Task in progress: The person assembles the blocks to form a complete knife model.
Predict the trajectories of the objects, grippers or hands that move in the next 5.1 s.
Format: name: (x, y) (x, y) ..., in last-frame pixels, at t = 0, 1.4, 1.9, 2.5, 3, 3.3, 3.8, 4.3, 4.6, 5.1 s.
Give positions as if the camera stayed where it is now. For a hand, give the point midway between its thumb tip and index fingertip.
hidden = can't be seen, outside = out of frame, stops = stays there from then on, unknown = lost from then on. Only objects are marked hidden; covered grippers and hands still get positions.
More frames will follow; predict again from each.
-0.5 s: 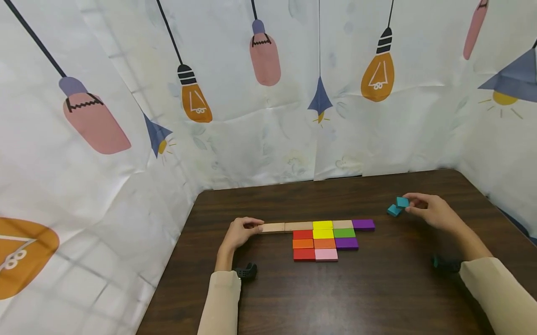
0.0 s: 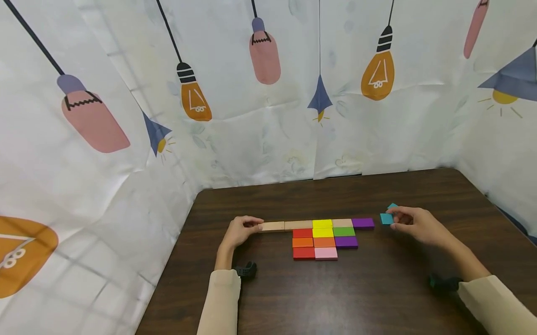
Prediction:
small teal square block: (387, 219) (364, 233) (363, 234) (360, 232) stops
right hand: (384, 221) (362, 236) (361, 236) (358, 235) (357, 234) (361, 229) (388, 208) (393, 207) (390, 209) (390, 211)

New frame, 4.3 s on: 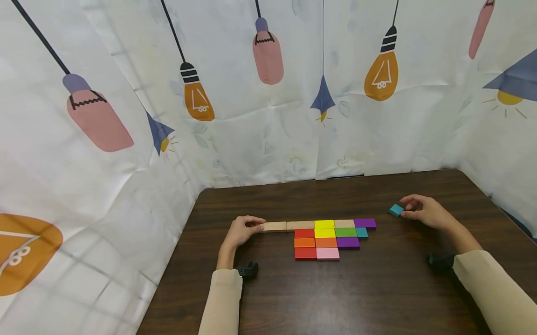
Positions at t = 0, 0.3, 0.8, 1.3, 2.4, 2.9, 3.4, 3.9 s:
small teal square block: (396, 210) (396, 211) (395, 211) (394, 212) (386, 229) (366, 246) (356, 251) (352, 252)
right hand: (396, 208) (393, 210) (392, 212) (392, 213) (384, 233) (364, 250) (354, 256) (350, 256)

